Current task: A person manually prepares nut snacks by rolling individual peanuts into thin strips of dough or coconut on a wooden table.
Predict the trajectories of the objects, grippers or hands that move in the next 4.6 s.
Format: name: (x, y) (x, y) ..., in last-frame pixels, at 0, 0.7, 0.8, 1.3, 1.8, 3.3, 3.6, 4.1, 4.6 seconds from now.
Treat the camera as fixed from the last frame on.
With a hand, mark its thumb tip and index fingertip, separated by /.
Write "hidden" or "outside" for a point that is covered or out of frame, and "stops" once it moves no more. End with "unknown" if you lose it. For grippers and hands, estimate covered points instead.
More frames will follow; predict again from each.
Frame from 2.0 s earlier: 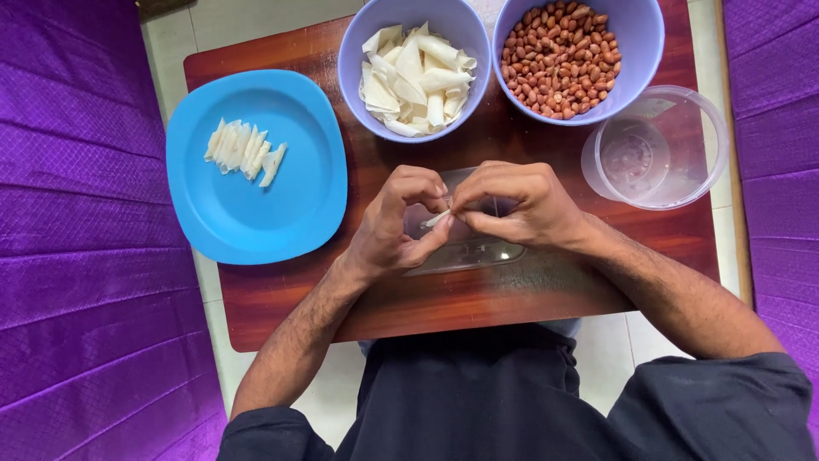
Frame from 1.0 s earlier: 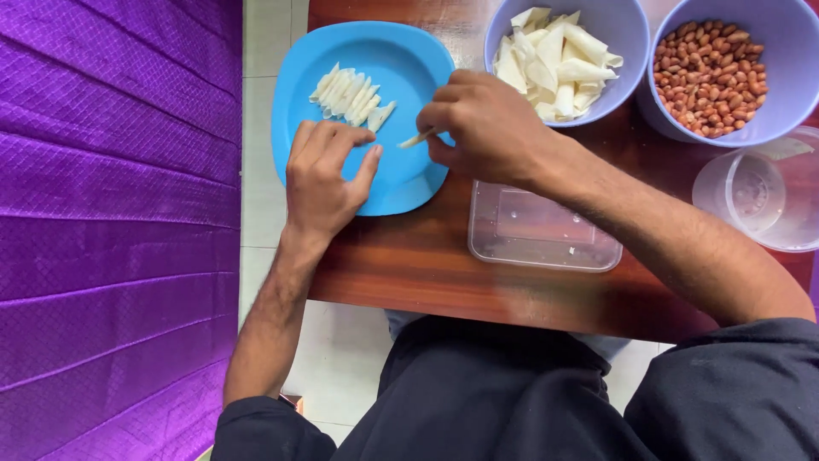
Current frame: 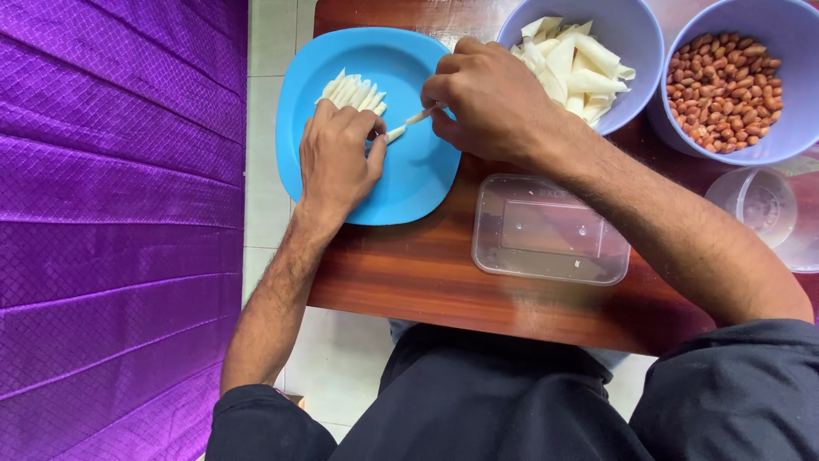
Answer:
rolled white strip: (422, 115) (394, 146) (390, 141) (381, 124) (393, 121) stops
left hand: (381, 136)/(378, 135) (368, 126)/(367, 132) (369, 127)/(367, 131) (373, 127)/(367, 131) (381, 121)/(375, 126) (540, 79)/(545, 75) (540, 66)/(531, 65) (505, 70)/(510, 80) (524, 59)/(518, 68)
right hand: (441, 113)/(437, 109) (405, 131)/(408, 142) (399, 122)/(407, 137) (393, 111)/(399, 125) (408, 94)/(392, 103) (624, 66)/(627, 74) (642, 44)/(644, 55) (603, 38)/(589, 55) (574, 52)/(569, 61)

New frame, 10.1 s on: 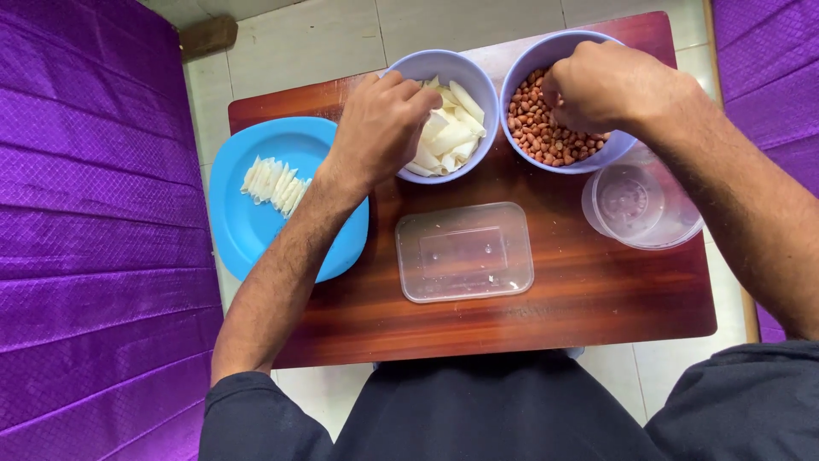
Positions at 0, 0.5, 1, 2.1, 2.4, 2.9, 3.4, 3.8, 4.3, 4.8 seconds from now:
thin white squarish slice: hidden (463, 141) (472, 205) (465, 262) (468, 252) (464, 252) (465, 256) (457, 246) (460, 256) (465, 258)
thin white pointed slice: hidden hidden hidden hidden hidden (427, 97) (470, 212) (499, 216) (467, 246) (466, 252)
left hand: (418, 101)/(429, 105) (458, 127)/(437, 113) (452, 202)/(449, 178) (460, 263)/(469, 247) (459, 246)/(459, 242) (454, 243)/(453, 244) (459, 245)/(453, 228) (451, 240)/(446, 231) (456, 254)/(445, 220) (468, 254)/(466, 218)
right hand: (564, 104)/(562, 111) (458, 154)/(445, 116) (486, 202)/(465, 181) (452, 98)/(434, 91) (396, 107)/(411, 79) (434, 73)/(427, 79) (464, 190)/(453, 171) (517, 212)/(492, 184) (492, 239)/(488, 188) (480, 252)/(474, 244)

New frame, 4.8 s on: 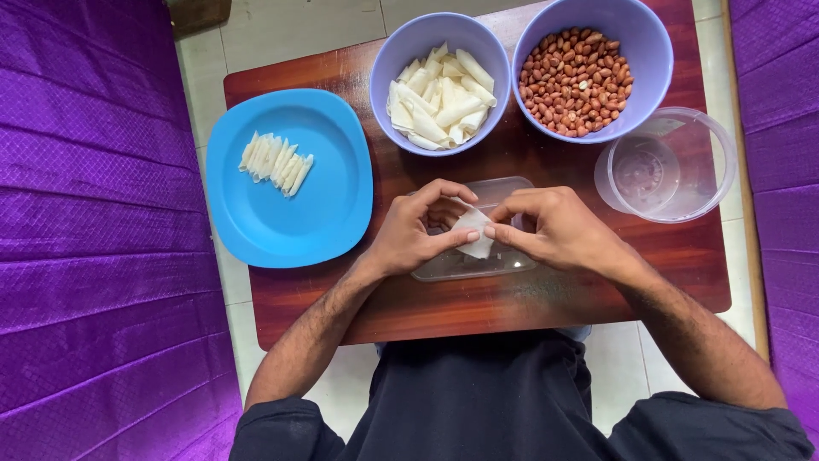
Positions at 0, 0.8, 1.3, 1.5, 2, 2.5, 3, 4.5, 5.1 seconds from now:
thin white squarish slice: (472, 237) (470, 228) (468, 227) (469, 228) (466, 225) (462, 228) (463, 229) (475, 232) (467, 212)
thin white pointed slice: (473, 230) (470, 223) (470, 220) (469, 221) (466, 215) (464, 219) (464, 222) (475, 226) (468, 204)
left hand: (475, 232)/(473, 194) (459, 218)/(468, 196) (452, 217)/(461, 217) (458, 221)/(461, 217) (462, 219)/(460, 213) (459, 206)/(464, 198) (464, 222)/(462, 214) (467, 259)/(457, 255) (463, 242)/(458, 239)
right hand: (487, 230)/(481, 222) (481, 220)/(495, 219) (489, 225)/(482, 213) (490, 226)/(486, 220) (496, 243)/(487, 234) (496, 247)/(492, 244) (497, 248)/(493, 246) (551, 122)/(547, 114) (476, 234)/(469, 231)

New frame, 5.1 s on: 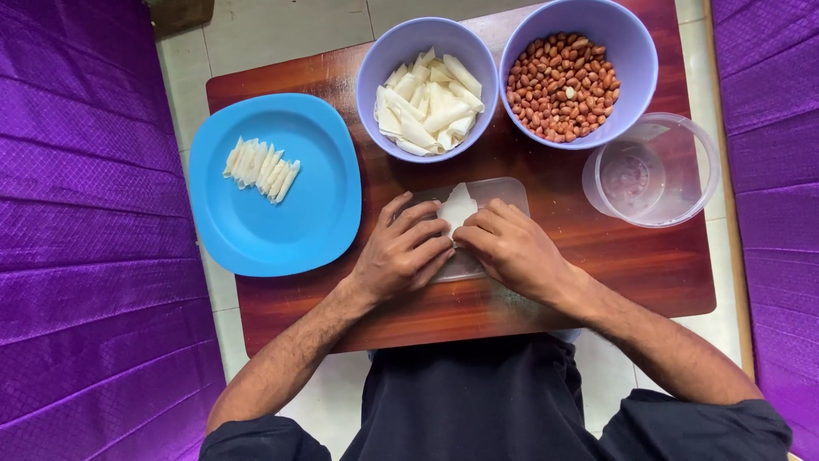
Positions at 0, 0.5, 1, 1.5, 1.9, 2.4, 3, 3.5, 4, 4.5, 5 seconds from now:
thin white squarish slice: (457, 218) (459, 217) (459, 216) (460, 217) (459, 217) (445, 220) (444, 222) (447, 220) (444, 218) stops
thin white pointed slice: (458, 210) (461, 209) (460, 208) (461, 211) (460, 211) (445, 213) (444, 215) (446, 213) (442, 210) stops
left hand: (453, 249)/(448, 246) (450, 247)/(448, 243) (450, 238)/(447, 235) (449, 244)/(446, 241) (448, 240)/(445, 242) (442, 244)/(443, 244) (442, 241)/(439, 242) stops
right hand: (466, 239)/(460, 237) (465, 244)/(460, 242) (460, 248)/(461, 243) (461, 244)/(459, 242) (461, 247)/(456, 242) (455, 242)/(454, 240) (452, 244)/(451, 244) (453, 244)/(453, 244) (451, 236)/(453, 240) stops

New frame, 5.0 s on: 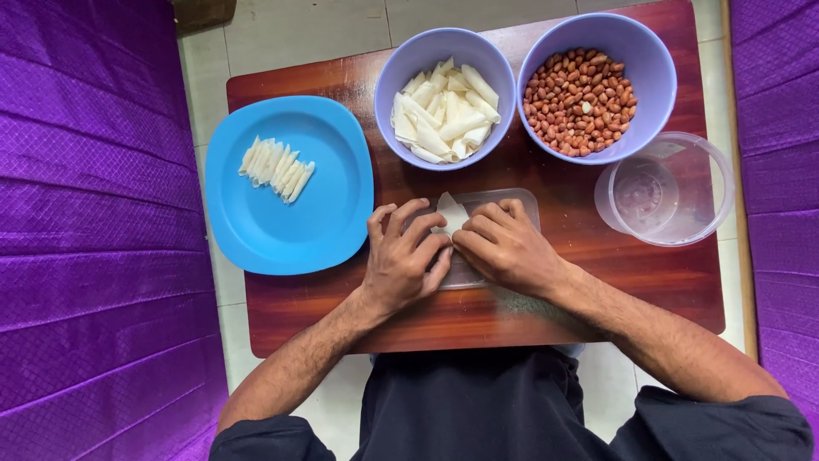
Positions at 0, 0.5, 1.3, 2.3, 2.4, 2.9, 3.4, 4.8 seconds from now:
left hand: (449, 244)/(445, 245) (449, 243)/(443, 243) (445, 235)/(438, 237) (447, 231)/(442, 231) (446, 233)/(442, 233) (446, 235)/(443, 234) (445, 232)/(444, 231) (447, 222)/(448, 216)
right hand: (461, 241)/(460, 241) (460, 239)/(456, 236) (454, 234)/(452, 232) (457, 230)/(457, 229) (455, 234)/(459, 233) (455, 236)/(460, 235) (458, 232)/(459, 232) (459, 224)/(460, 222)

